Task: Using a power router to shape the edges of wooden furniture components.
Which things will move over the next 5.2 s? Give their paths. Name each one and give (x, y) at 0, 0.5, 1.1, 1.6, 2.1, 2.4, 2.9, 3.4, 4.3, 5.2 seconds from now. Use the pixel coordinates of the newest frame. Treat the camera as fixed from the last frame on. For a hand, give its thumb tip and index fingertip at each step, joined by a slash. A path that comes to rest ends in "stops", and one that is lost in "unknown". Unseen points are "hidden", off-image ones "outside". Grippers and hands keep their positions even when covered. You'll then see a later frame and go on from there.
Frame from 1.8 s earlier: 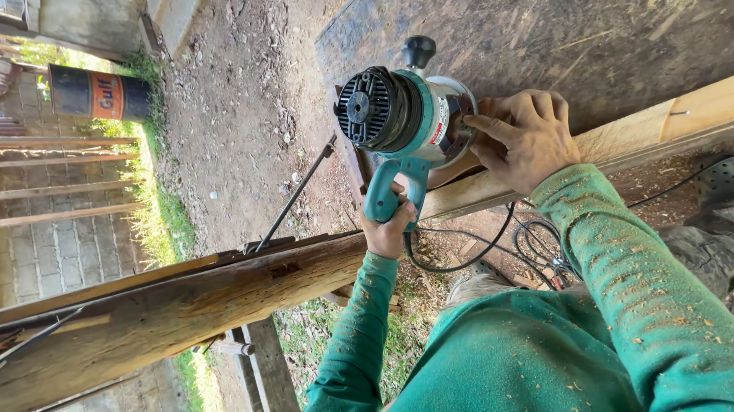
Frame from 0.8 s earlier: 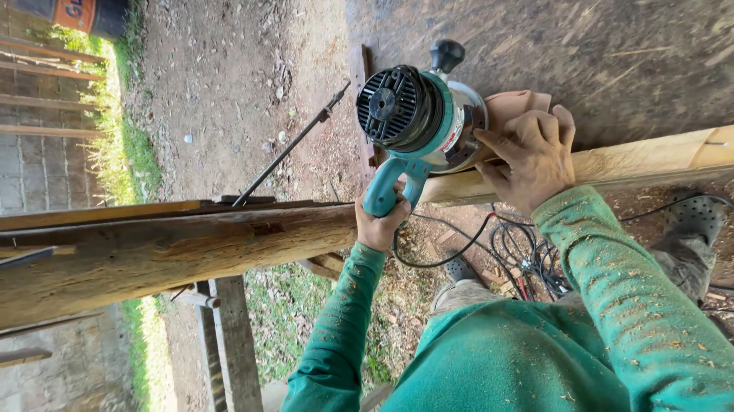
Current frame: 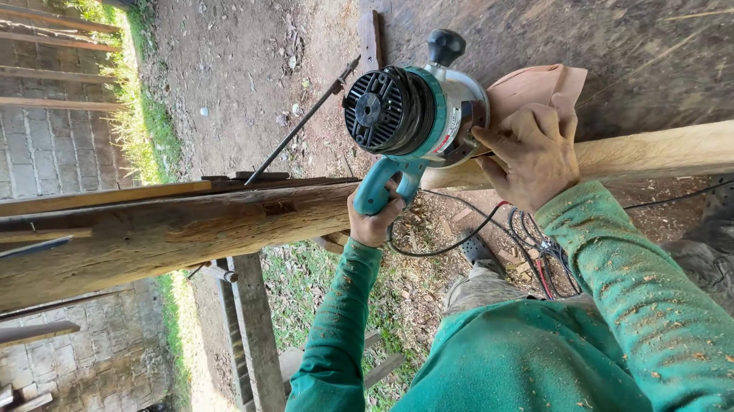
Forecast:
curved reddish wooden piece: (514, 108) (518, 106) (530, 103) (541, 99) (546, 95) (549, 93) (559, 87) (563, 86) (536, 100) (557, 105)
left hand: (402, 200)/(396, 188) (398, 202)/(392, 191) (400, 205)/(392, 193) (402, 210)/(391, 199) (402, 210)/(389, 199) (401, 211)/(389, 200) (402, 215)/(387, 201) (401, 219)/(384, 203) (398, 216)/(386, 192) (399, 220)/(391, 204)
right hand: (482, 154)/(473, 131) (479, 149)/(470, 134) (477, 148)/(469, 135) (472, 145)/(465, 132) (464, 145)/(459, 129) (463, 145)/(455, 128) (473, 141)/(453, 125) (470, 146)/(449, 127) (466, 146)/(460, 109) (479, 154)/(473, 107)

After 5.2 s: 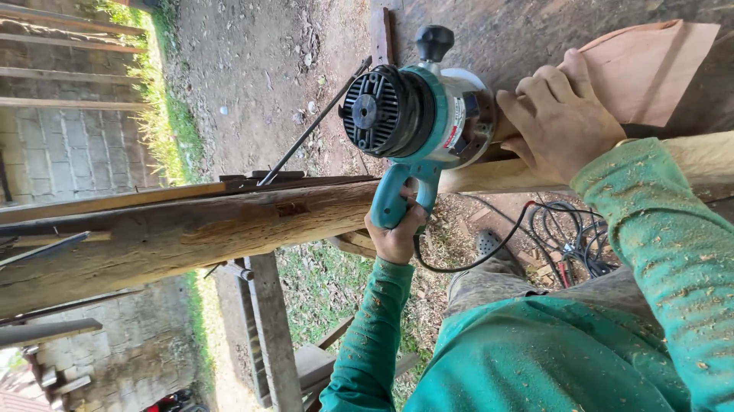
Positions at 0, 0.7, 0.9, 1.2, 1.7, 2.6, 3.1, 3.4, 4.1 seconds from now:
curved reddish wooden piece: (603, 87) (613, 77) (613, 76) (613, 82) (567, 88) (565, 114) (572, 84) (543, 105) (509, 136)
left hand: (417, 212)/(410, 194) (412, 215)/(401, 198) (410, 215)/(401, 200) (408, 221)/(397, 199) (375, 235)/(363, 209) (347, 238)/(338, 211) (345, 237)/(336, 213) (346, 214)/(336, 190) (431, 181)/(421, 170)
right hand: (508, 142)/(505, 89) (519, 128)/(498, 99) (520, 127)/(492, 101) (519, 132)/(493, 104) (513, 119)/(542, 60) (594, 144)/(630, 88) (538, 125)/(599, 60) (527, 153)/(576, 52) (508, 168)/(547, 71)

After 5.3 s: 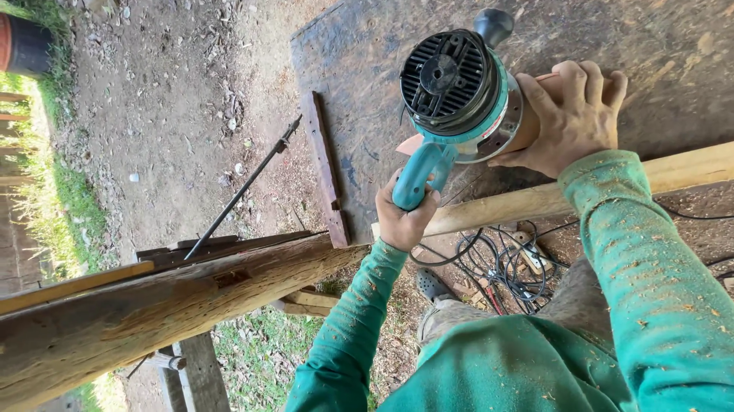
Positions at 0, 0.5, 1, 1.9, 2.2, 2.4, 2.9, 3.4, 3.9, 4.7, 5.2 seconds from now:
curved reddish wooden piece: (521, 121) (522, 118) (522, 120) (512, 118) (499, 122) (499, 135) (473, 169) (469, 182) (468, 182) (459, 108) (446, 130)
left hand: (434, 199)/(431, 179) (423, 203)/(421, 185) (408, 207)/(402, 188) (365, 243)/(346, 218) (355, 253)/(340, 237) (345, 241)/(328, 218) (318, 207)/(310, 184) (304, 194)/(295, 167) (301, 184)/(294, 174) (297, 200)/(293, 183) (313, 192)/(296, 161)
right hand: (490, 162)/(519, 75) (496, 162)/(522, 80) (503, 158)/(524, 79) (495, 153)/(526, 72) (499, 151)/(523, 74) (517, 167)/(528, 81) (530, 160)/(532, 129) (555, 183)/(547, 159) (539, 175)/(538, 163) (475, 125)/(503, 78) (493, 170)/(444, 102)

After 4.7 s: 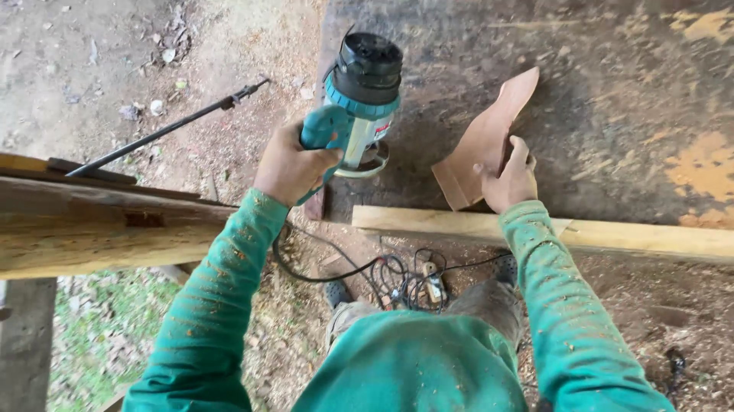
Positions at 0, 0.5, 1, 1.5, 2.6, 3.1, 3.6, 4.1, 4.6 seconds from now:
curved reddish wooden piece: (484, 142) (475, 153) (468, 163) (442, 178) (438, 185) (427, 182) (427, 182) (430, 191) (432, 190)
left hand: (332, 159)/(333, 142) (343, 160)/(332, 127) (308, 145)/(307, 137) (304, 129)/(310, 111) (399, 200)/(388, 186) (389, 188)/(383, 182) (394, 185)/(394, 176) (391, 189)/(393, 176) (397, 187)/(400, 174)
right hand: (479, 164)/(512, 136) (484, 205)/(464, 135) (480, 179)/(487, 101) (447, 192)/(480, 128) (463, 189)/(498, 163) (436, 193)/(481, 174) (391, 224)/(406, 211) (363, 219)/(376, 212) (371, 214)/(379, 210)

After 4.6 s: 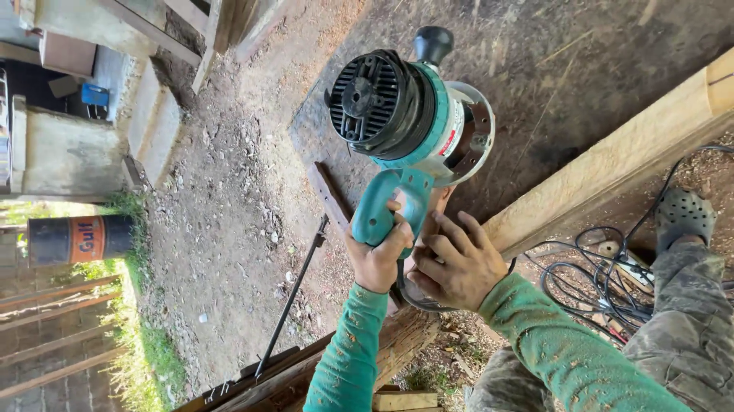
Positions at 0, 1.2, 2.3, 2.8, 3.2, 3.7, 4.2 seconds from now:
curved reddish wooden piece: (438, 201) (456, 189) (471, 176) (468, 174) (463, 177) (461, 181) (456, 186)
left hand: (408, 225)/(400, 211) (430, 209)/(421, 194) (440, 198)/(434, 182) (438, 196)/(432, 180) (433, 197)/(429, 184) (429, 202)/(423, 188) (422, 208)/(414, 196)

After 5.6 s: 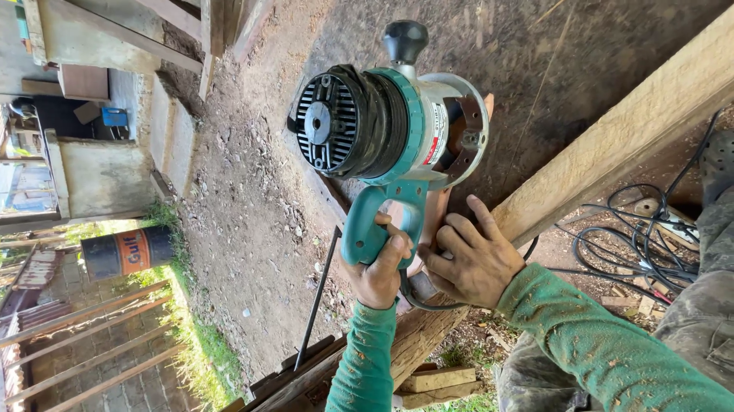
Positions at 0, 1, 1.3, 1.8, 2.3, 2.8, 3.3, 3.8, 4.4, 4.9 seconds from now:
curved reddish wooden piece: (437, 201) (436, 212) (440, 202) (443, 204) (445, 198) (447, 197) (449, 207) (453, 213) (460, 207) (459, 198)
left hand: (398, 235)/(389, 221) (400, 246)/(390, 231) (403, 233)/(395, 218) (405, 238)/(397, 224) (411, 230)/(403, 216) (414, 231)/(405, 216) (412, 243)/(404, 230) (413, 250)/(406, 237) (413, 256)/(405, 245) (410, 258)/(404, 245)
right hand: (424, 264)/(432, 253) (425, 266)/(434, 256) (429, 266)/(432, 255) (428, 265)/(434, 254) (430, 266)/(436, 255) (432, 267)/(435, 255) (433, 263)/(439, 250) (437, 255)/(445, 248) (437, 251)/(450, 246) (438, 249)/(452, 242)

